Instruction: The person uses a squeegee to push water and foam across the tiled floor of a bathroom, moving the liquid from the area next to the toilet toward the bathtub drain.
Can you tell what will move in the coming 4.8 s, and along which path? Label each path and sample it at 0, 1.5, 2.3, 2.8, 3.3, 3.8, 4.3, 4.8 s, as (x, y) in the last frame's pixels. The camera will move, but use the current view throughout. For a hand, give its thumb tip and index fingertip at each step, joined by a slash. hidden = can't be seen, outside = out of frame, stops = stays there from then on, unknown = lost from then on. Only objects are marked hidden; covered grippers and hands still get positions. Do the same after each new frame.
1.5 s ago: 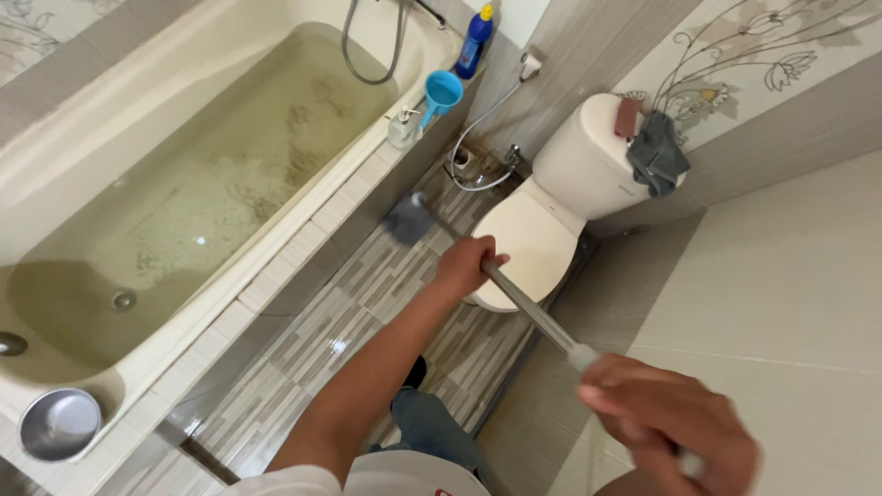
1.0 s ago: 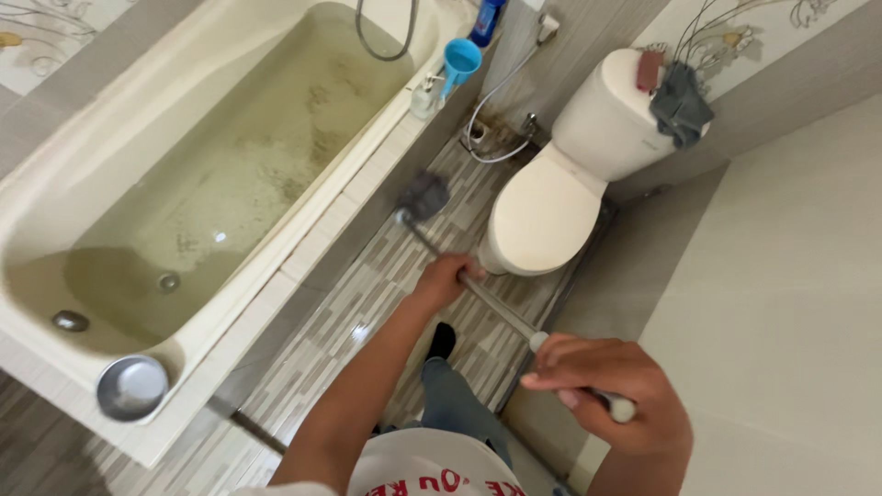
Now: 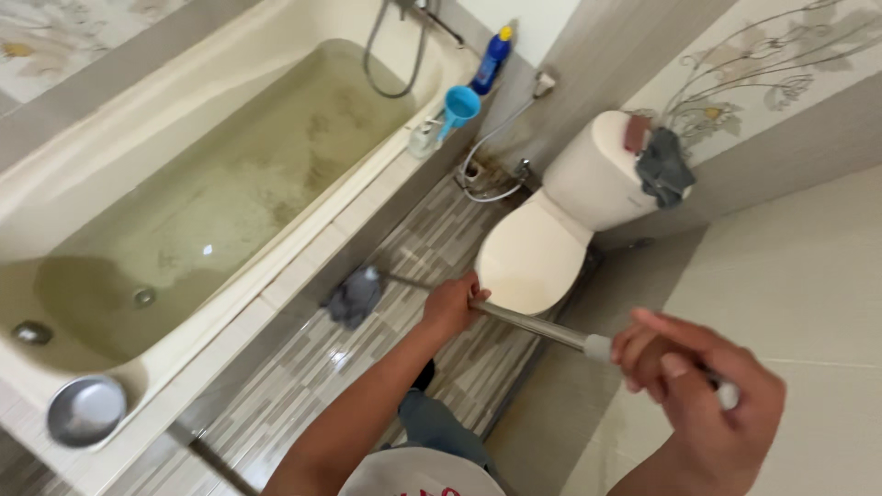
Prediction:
long-handled mop with grey cloth head: (499, 313) (419, 367) (498, 289) (366, 428) (437, 356) (531, 277) (428, 373) (350, 415)
left hand: (489, 295)/(475, 295) (424, 350)/(415, 351) (497, 265)/(485, 268) (375, 395)/(368, 403) (432, 338)/(426, 344) (528, 253)/(508, 262) (433, 346)/(418, 350) (358, 379)/(348, 387)
right hand: (665, 362)/(649, 315) (592, 435)/(564, 385) (546, 377)/(520, 353) outside/(447, 480) (631, 390)/(604, 346) (616, 385)/(598, 351) outside/(481, 485) (480, 443)/(450, 423)

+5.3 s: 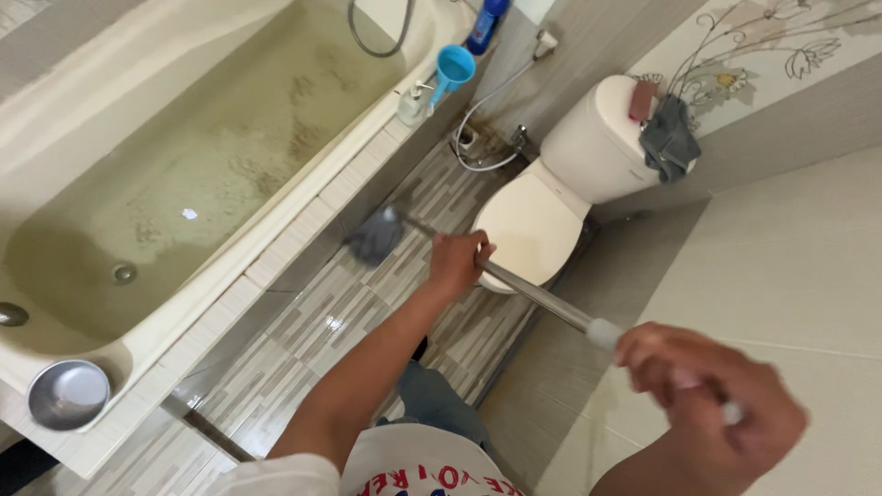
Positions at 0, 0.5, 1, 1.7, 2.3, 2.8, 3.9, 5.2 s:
long-handled mop with grey cloth head: (504, 277) (484, 297) (325, 406) (511, 268) (452, 362) (344, 418) (466, 315) (521, 253)
left hand: (493, 245)/(484, 251) (464, 281)/(470, 273) (333, 380)/(324, 389) (501, 240)/(486, 253) (435, 325)/(439, 321) (345, 372)/(334, 385) (457, 280)/(447, 282) (517, 221)/(498, 226)
right hand: (687, 368)/(670, 339) (591, 423)/(578, 395) (413, 453)/(386, 443) (632, 362)/(619, 333) outside (447, 480)/(415, 465) (536, 467)/(516, 458) (575, 347)/(557, 328)

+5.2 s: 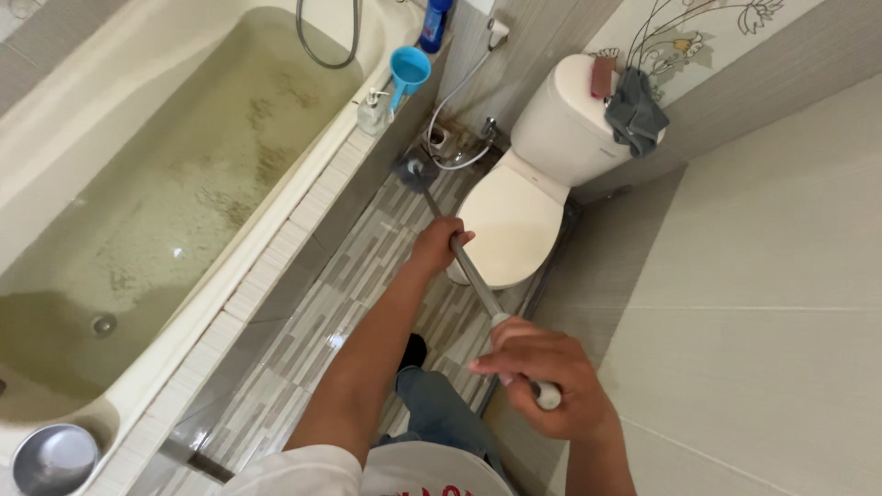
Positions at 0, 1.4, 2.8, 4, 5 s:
long-handled mop with grey cloth head: (470, 271) (461, 303) (362, 404) (349, 480) (476, 262)
left hand: (474, 233)/(457, 239) (453, 270)/(446, 271) (372, 376)/(358, 383) (369, 434)/(349, 445) (473, 229)/(466, 237)
right hand: (511, 375)/(482, 362) (590, 372)/(575, 355) (492, 444)/(459, 412) outside (543, 385)/(506, 362)

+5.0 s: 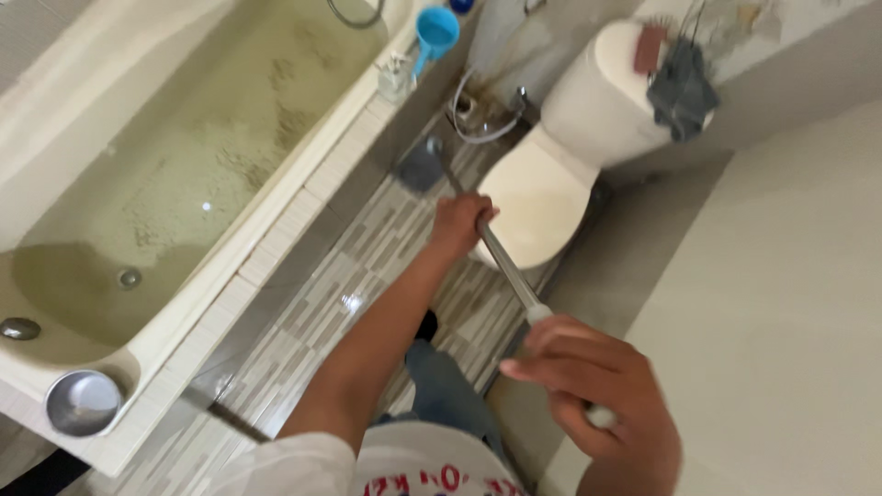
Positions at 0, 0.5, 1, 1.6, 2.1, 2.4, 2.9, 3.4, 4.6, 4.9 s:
long-handled mop with grey cloth head: (495, 248) (425, 381) (323, 434) (497, 253) (471, 290) (380, 391) (349, 401) (507, 272) (343, 415) (456, 324)
left hand: (495, 210)/(487, 217) (429, 330)/(414, 337) (338, 389)/(329, 400) (491, 214)/(479, 226) (470, 253)/(466, 251) (384, 352)/(379, 348) (357, 354)/(345, 370) (502, 225)/(479, 237) (365, 357)/(350, 378) (464, 276)/(444, 295)
right hand: (555, 390)/(518, 365) outside outside/(379, 491) (661, 387)/(645, 344) (538, 446)/(502, 426) outside (450, 471)/(418, 434) (628, 438)/(603, 390) outside/(430, 462) outside/(617, 436)

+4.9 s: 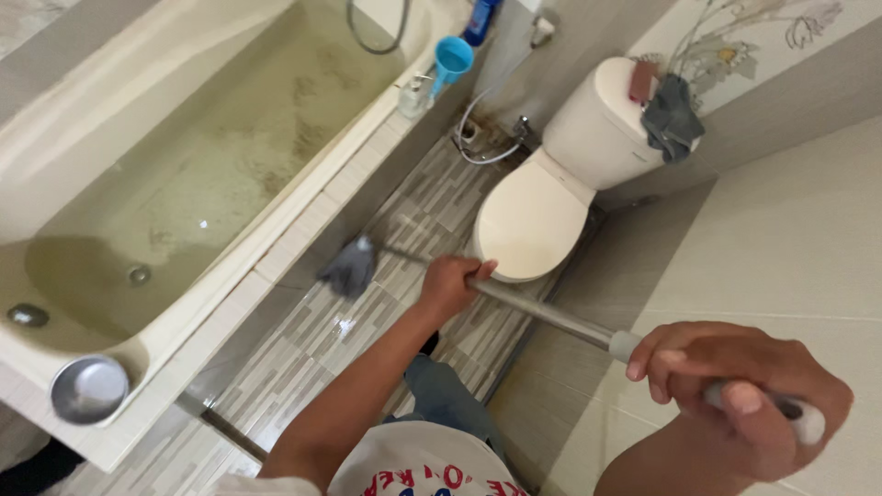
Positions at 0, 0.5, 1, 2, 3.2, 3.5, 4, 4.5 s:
long-handled mop with grey cloth head: (503, 293) (520, 245) (397, 385) (549, 243) (428, 355) (528, 274) (530, 261) (373, 404)
left hand: (494, 264)/(473, 284) (517, 220)/(491, 228) (397, 360)/(389, 361) (534, 221)/(510, 229) (416, 319)/(409, 320) (498, 241)/(502, 230) (497, 248)/(509, 238) (378, 371)/(374, 367)
right hand: (752, 387)/(686, 349) (590, 321)/(571, 309) outside/(465, 461) (684, 314)/(656, 304) (608, 405)/(569, 361) (699, 346)/(666, 324) (623, 350)/(604, 334) outside/(476, 487)

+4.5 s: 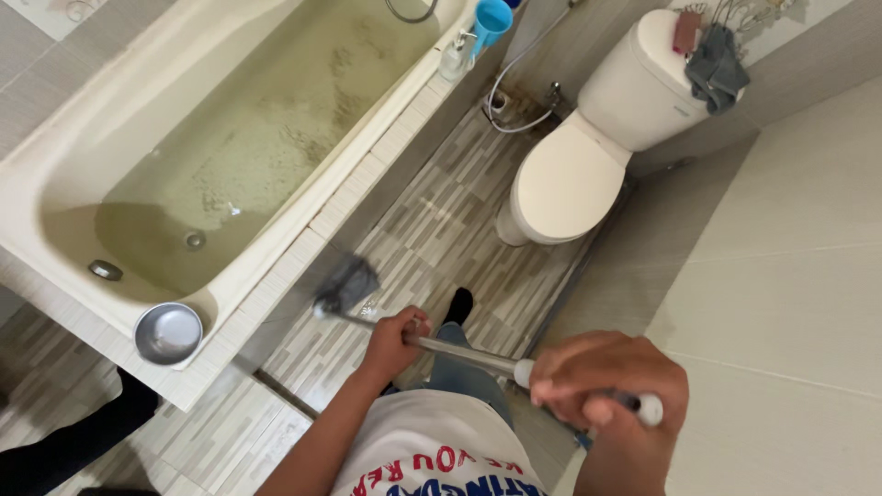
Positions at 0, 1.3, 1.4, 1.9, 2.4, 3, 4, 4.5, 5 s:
long-handled mop with grey cloth head: (438, 346) (544, 261) (529, 293) (434, 335) (594, 211) (532, 242) (582, 228) (573, 222) (480, 343)
left hand: (429, 329)/(425, 326) (515, 245)/(515, 244) (505, 277)/(495, 276) (415, 319)/(403, 331) (569, 204)/(543, 219) (497, 232)/(506, 226) (546, 225)/(529, 237) (558, 197)/(543, 204) (453, 324)/(445, 325)
right hand: (609, 413)/(565, 388) (669, 353)/(658, 352) (690, 399)/(660, 390) (580, 311)/(546, 324) (877, 251)/(802, 236) (658, 299)/(635, 267) (801, 253)/(788, 205) (659, 313)/(636, 282) (640, 438)/(600, 417)

